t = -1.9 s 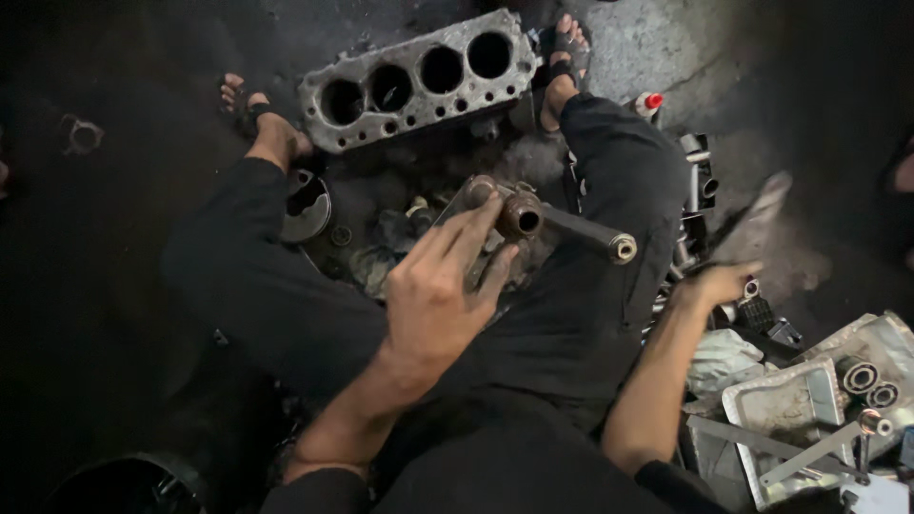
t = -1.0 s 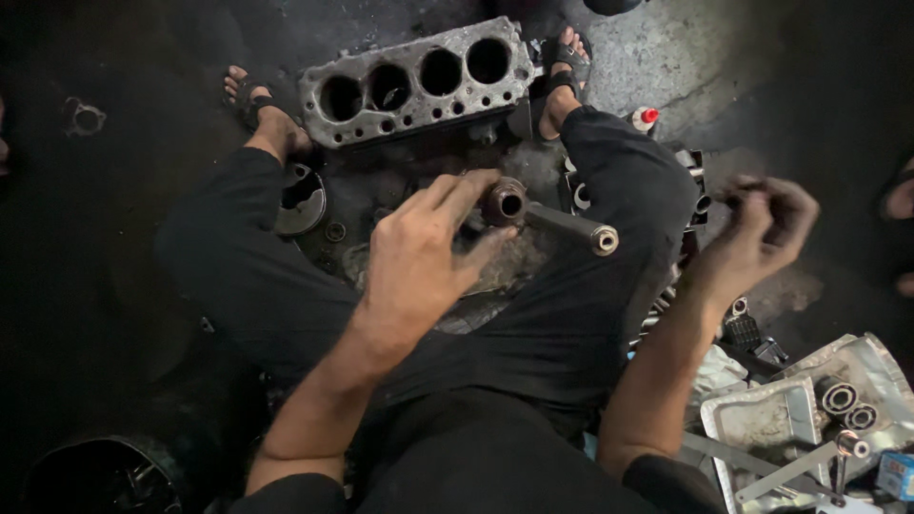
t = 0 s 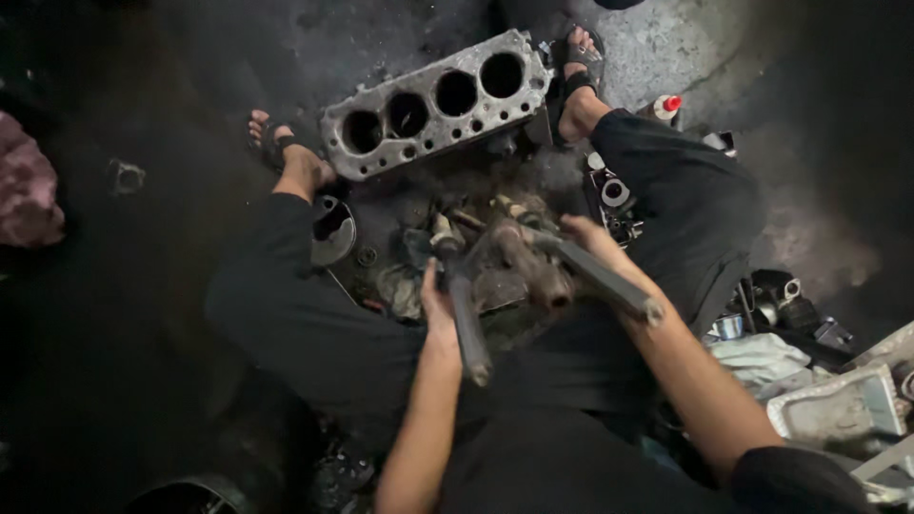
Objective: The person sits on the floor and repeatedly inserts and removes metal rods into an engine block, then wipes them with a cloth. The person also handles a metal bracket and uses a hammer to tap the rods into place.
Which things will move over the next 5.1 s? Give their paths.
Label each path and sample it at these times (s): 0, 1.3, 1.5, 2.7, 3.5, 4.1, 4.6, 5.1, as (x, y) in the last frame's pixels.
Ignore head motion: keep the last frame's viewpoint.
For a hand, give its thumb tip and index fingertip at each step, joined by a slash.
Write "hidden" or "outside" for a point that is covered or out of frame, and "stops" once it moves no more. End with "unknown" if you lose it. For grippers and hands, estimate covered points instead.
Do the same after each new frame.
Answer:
motorcycle front fork assembly: (511, 260) (466, 28) (468, 10) hidden (481, 70) (487, 66) (482, 66) hidden
steel-headed hammer: (474, 223) (474, 223) (474, 223) (502, 222) (530, 214) (508, 183) (505, 195) (500, 212)
left hand: (436, 266)/(455, 266) outside outside unknown
right hand: (571, 220)/(552, 235) (476, 143)/(490, 127) (463, 91)/(471, 83) (473, 201)/(464, 217) (508, 229)/(507, 239) (523, 227)/(527, 221) (835, 205)/(798, 219) (553, 188)/(545, 217)

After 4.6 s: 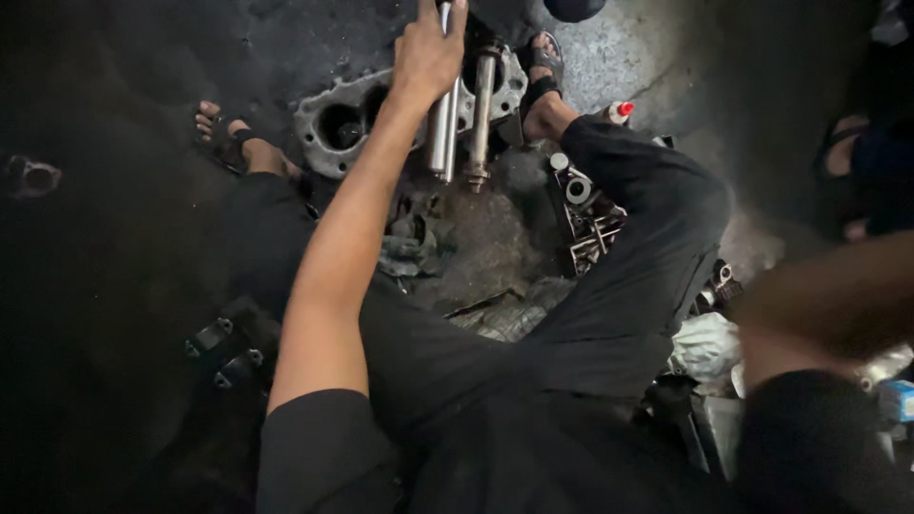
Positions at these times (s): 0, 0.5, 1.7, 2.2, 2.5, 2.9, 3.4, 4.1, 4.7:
motorcycle front fork assembly: (464, 64) hidden (469, 57) (468, 62) (472, 62) (479, 61) (483, 43) (826, 189) (492, 142)
steel-headed hammer: (537, 177) (562, 178) (542, 233) (542, 183) (542, 143) (622, 186) (578, 217) (508, 266) (508, 266)
right hand: (789, 191)/(754, 204) (551, 179)/(539, 208) (529, 259)/(535, 242) (780, 164)/(775, 140) (577, 181)/(570, 171) (596, 197)/(593, 209) (438, 201)/(468, 157) outside (646, 65)/(580, 86)

